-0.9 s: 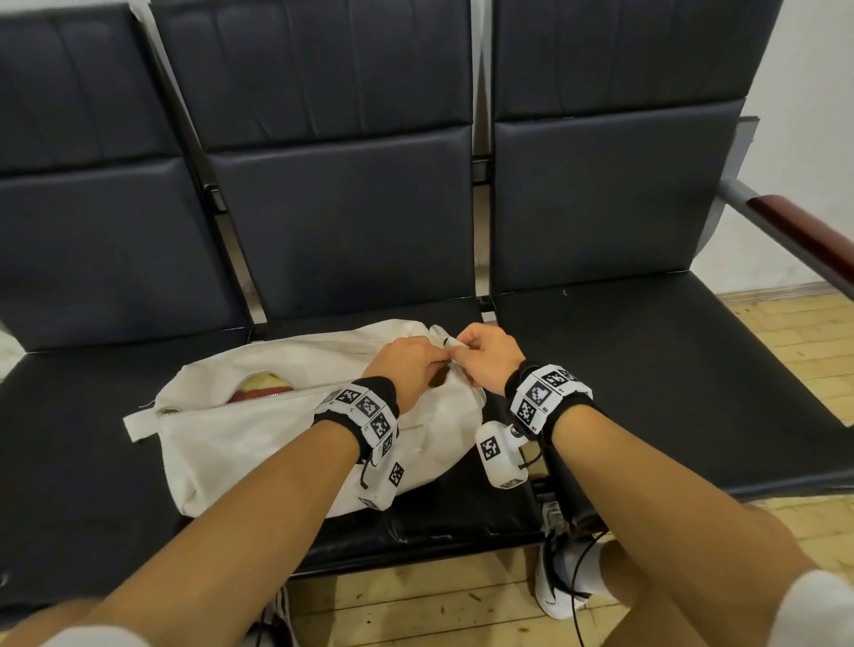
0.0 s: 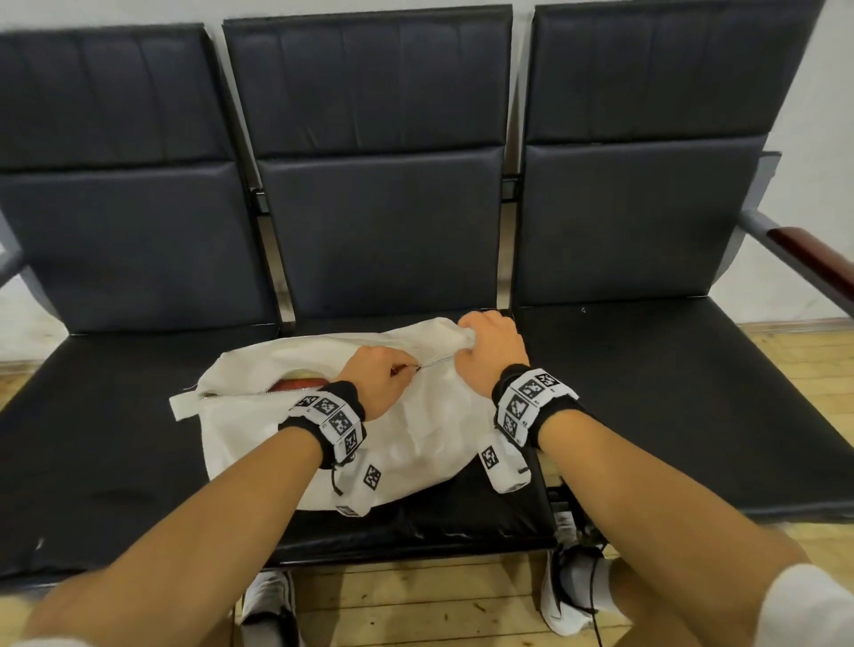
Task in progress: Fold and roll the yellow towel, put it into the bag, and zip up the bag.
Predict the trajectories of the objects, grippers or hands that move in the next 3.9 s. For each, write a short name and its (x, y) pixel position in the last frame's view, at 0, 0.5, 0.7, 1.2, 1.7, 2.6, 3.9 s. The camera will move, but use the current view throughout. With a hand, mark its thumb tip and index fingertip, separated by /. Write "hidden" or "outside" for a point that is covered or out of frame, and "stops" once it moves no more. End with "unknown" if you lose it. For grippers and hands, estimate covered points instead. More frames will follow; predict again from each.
white canvas zip bag: (347, 411) (347, 413) (346, 413) (350, 416) (347, 413) (340, 416) (273, 390)
left hand: (413, 365)/(423, 371) (411, 361)/(419, 362) (367, 364)/(377, 366) (303, 384)/(313, 391) (156, 418)/(174, 423) (305, 407)/(280, 353) (217, 346)/(212, 358)
right hand: (465, 349)/(461, 326) (427, 372)/(419, 365) (439, 362)/(431, 361) (312, 388)/(307, 378) (318, 391)/(318, 373) (358, 396)/(366, 337) (314, 308)/(319, 324)

